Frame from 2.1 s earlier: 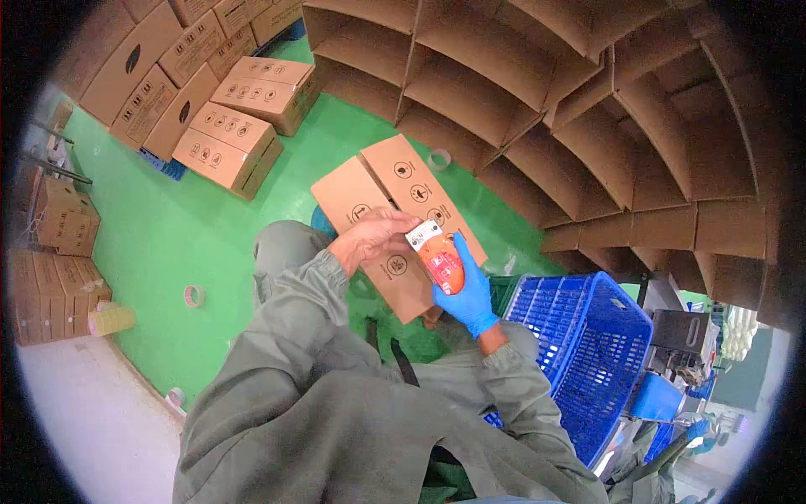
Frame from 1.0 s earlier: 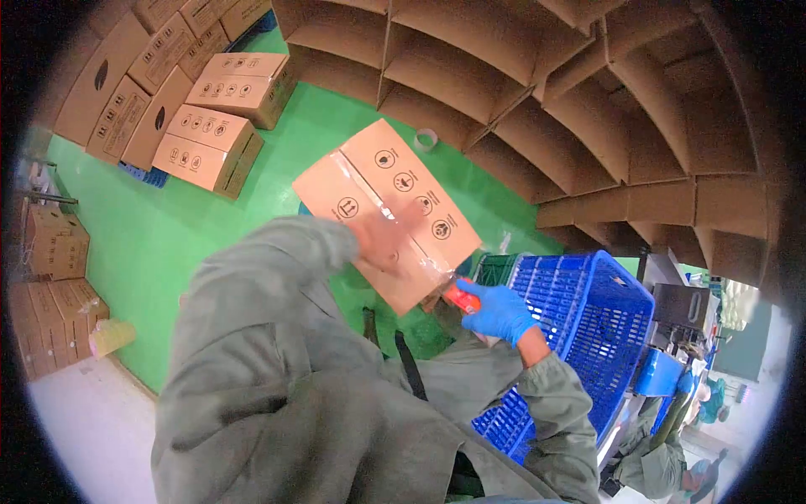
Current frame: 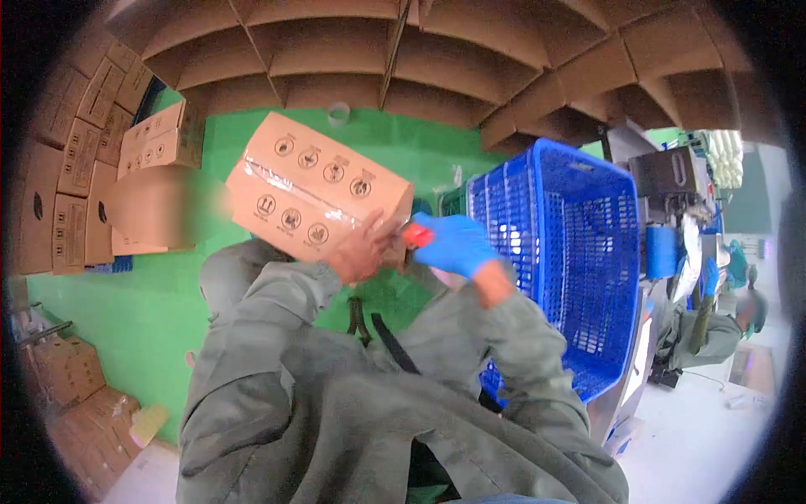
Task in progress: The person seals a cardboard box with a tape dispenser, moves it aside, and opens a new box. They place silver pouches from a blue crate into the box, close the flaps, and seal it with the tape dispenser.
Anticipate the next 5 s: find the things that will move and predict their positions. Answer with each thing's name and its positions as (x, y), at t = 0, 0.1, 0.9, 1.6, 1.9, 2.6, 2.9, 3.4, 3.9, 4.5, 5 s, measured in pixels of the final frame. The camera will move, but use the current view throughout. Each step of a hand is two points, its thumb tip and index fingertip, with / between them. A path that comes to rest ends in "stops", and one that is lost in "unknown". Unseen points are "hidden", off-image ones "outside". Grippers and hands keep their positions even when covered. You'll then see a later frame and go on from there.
orange tape dispenser: (416, 236) (476, 157) outside outside outside outside outside outside outside outside hidden
printed cardboard box: (320, 189) (317, 191) (330, 207) (148, 129) stops
printed cardboard box: hidden hidden outside outside hidden hidden hidden (230, 104) (363, 203) (348, 204) (346, 206)
silver foil pouch: hidden hidden hidden hidden hidden hidden hidden (718, 292) (718, 292) (651, 242) (316, 213)
left hand: (377, 269)/(393, 244) (368, 252)/(384, 225) (245, 174)/(262, 183) outside/(143, 13) outside unknown
right hand: (423, 249)/(417, 216) (470, 177)/(487, 128) (395, 185)/(370, 184) (225, 135)/(211, 155) (430, 223)/(423, 211) (513, 177)/(557, 111) (452, 196)/(468, 92) (551, 300)/(558, 301) (671, 321)/(665, 318) (666, 244)/(682, 240) (338, 87)/(341, 44)

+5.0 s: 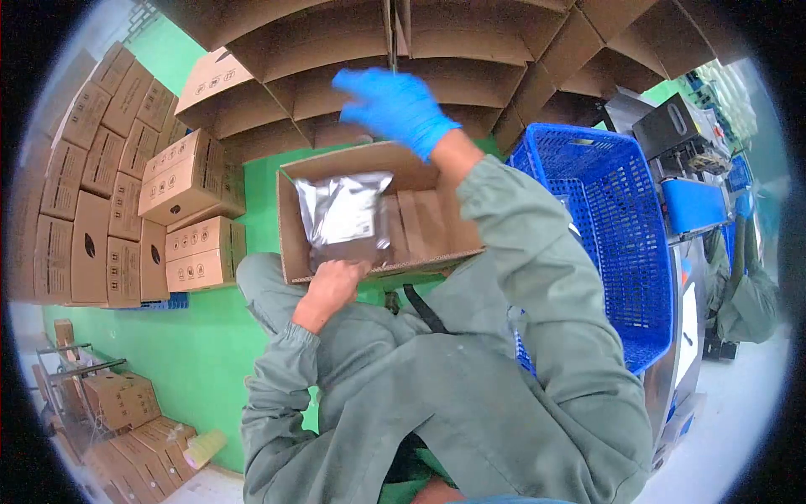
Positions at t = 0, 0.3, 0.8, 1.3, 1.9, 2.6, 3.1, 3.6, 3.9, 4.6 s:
printed cardboard box: (378, 214) (379, 210) (383, 201) (359, 193) stops
silver foil pouch: (344, 217) (344, 217) (344, 217) (347, 216) (351, 216) (342, 235) (342, 235) hidden hidden hidden
silver foil pouch: (568, 245) (568, 245) (597, 222) (397, 191) (412, 223) (412, 223) (412, 223) (412, 223) (412, 223) hidden
silver foil pouch: hidden hidden hidden hidden (560, 240) (594, 175) (349, 129) (342, 215) stops
silver foil pouch: hidden hidden hidden hidden hidden hidden hidden hidden (556, 233) (497, 199)
left hand: (358, 277)/(361, 271) (347, 275)/(354, 270) (367, 269)/(368, 247) (309, 118)/(387, 107) (360, 242)/(347, 229) (431, 238)/(434, 215) (333, 171)/(320, 141) (353, 233)/(344, 207) (360, 256)/(365, 241) (437, 180)/(465, 165)
right hand: (348, 115)/(343, 84) (592, 176)/(598, 175) (606, 221)/(608, 215) (484, 206)/(453, 209) (575, 246)/(577, 239) (586, 233)/(577, 222) (389, 142)/(424, 90) (437, 214)/(433, 209) (567, 268)/(574, 269) (535, 306)/(528, 225)

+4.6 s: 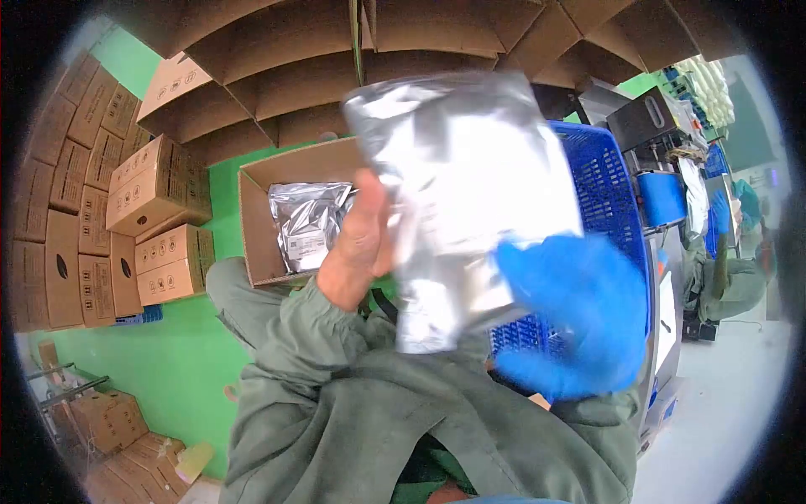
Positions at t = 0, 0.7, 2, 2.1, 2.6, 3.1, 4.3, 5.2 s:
silver foil pouch: (466, 202) (378, 217) (378, 217) (378, 217) (378, 217) (378, 217) (378, 217) hidden
silver foil pouch: hidden hidden hidden hidden hidden hidden (670, 196) (366, 213)
left hand: (399, 192)/(430, 171) (355, 252)/(339, 243) (314, 257)/(300, 228) (343, 233)/(344, 198) (380, 261)/(393, 202) (394, 235)/(391, 188) (190, 260)/(173, 235) (321, 210)/(312, 181)
right hand: (508, 337)/(499, 255) (502, 199)/(516, 187) (342, 260)/(346, 257) (342, 263)/(349, 261) (533, 249)/(528, 233) (536, 282)/(550, 266) (686, 245)/(673, 245) (409, 122)/(399, 109)

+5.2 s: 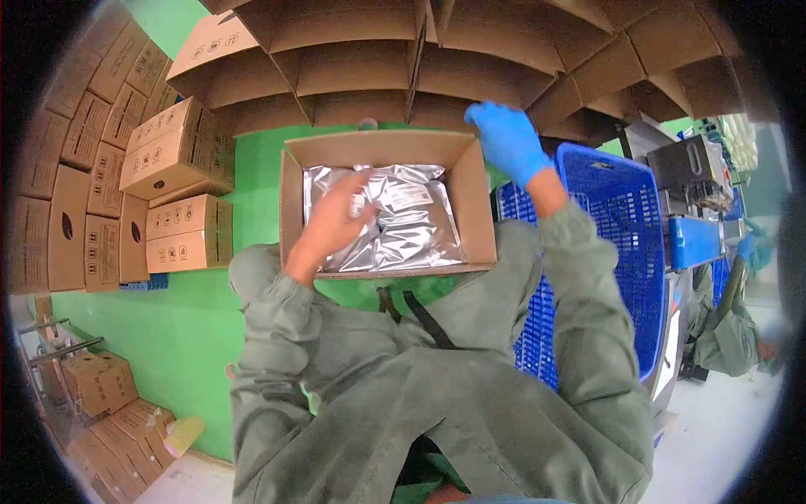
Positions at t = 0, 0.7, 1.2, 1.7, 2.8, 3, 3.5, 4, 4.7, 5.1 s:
orange tape dispenser: outside outside outside outside outside outside (384, 206) (368, 203) (348, 195) (450, 235)
printed cardboard box: (387, 204) (380, 210) (379, 222) (384, 226) (361, 212) (360, 208) (363, 209) (363, 208) (370, 215) (355, 203)
left hand: (375, 207)/(368, 174) (350, 227)/(356, 184) (391, 240)/(415, 211) (419, 268)/(418, 247) (322, 174)/(305, 154) (347, 184)/(330, 162) (340, 201)/(328, 172) (309, 183)/(316, 181) (294, 156)/(287, 168) (423, 265)/(418, 203)
right hand: (478, 130)/(471, 115) (449, 229)/(477, 232) (424, 258)/(432, 255) (408, 207)/(409, 173) outside outside (395, 232)/(391, 192) (386, 228)/(376, 182) (357, 205)/(341, 179) (463, 250)/(448, 219)

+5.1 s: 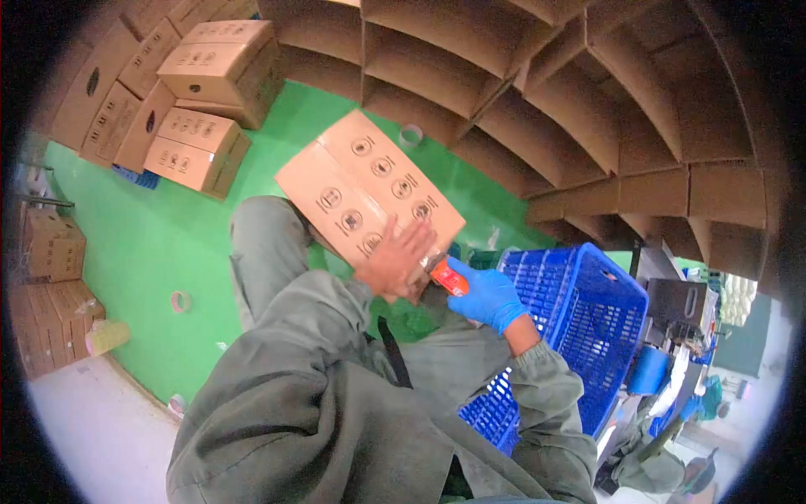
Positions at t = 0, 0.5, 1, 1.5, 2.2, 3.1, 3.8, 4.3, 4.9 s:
orange tape dispenser: (448, 277) (408, 264) (642, 69) (650, 82) stops
printed cardboard box: (369, 202) (359, 182) (370, 198) (369, 200) (180, 130) stops
printed cardboard box: outside outside outside outside outside (227, 31) (412, 222) stops
silver foil pouch: hidden hidden hidden hidden hidden (501, 340) (618, 255) (360, 209) (360, 209)
left hand: (408, 292)/(432, 234) (397, 264)/(426, 233) (309, 120)/(297, 112) (281, 140)/(296, 150) outside unknown
right hand: (455, 298)/(453, 262) (406, 276)/(411, 268) (644, 84)/(652, 65) (438, 187)/(414, 179) (345, 211)/(345, 208) (528, 386)/(524, 393) (668, 367)/(698, 334) (453, 316)/(455, 303) (522, 372)/(526, 376)

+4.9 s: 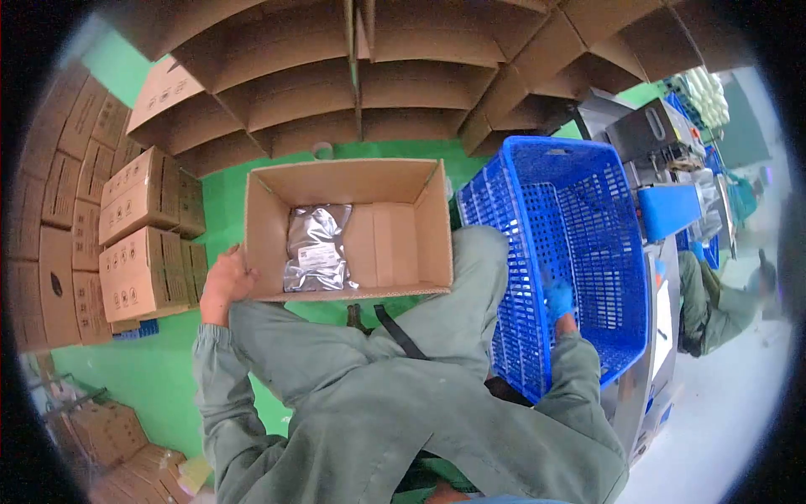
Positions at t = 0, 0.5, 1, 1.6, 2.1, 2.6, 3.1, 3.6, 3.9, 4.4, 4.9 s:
printed cardboard box: (349, 229) (317, 274) (317, 274) (343, 221) (352, 215) (346, 212) (344, 221) (345, 230) (349, 232) stops
silver foil pouch: hidden (434, 94) (342, 184) (373, 241) (382, 237) stops
left hand: (253, 277)/(242, 250) (380, 214)/(389, 184) (320, 162)/(321, 146) (337, 275)/(339, 248) (385, 233)/(363, 199) (391, 220)/(366, 196) (248, 220)/(236, 210) (265, 229)/(263, 223) (266, 192)/(245, 173) (263, 207)/(236, 183) (254, 212)/(238, 187)
right hand: (540, 286)/(547, 288) (603, 154)/(616, 154) (401, 145)/(401, 127) (439, 235)/(445, 204) (446, 237)/(452, 201) (440, 218)/(450, 189) (433, 198)/(441, 170) (443, 210)/(448, 194) (441, 225)/(451, 227) stops

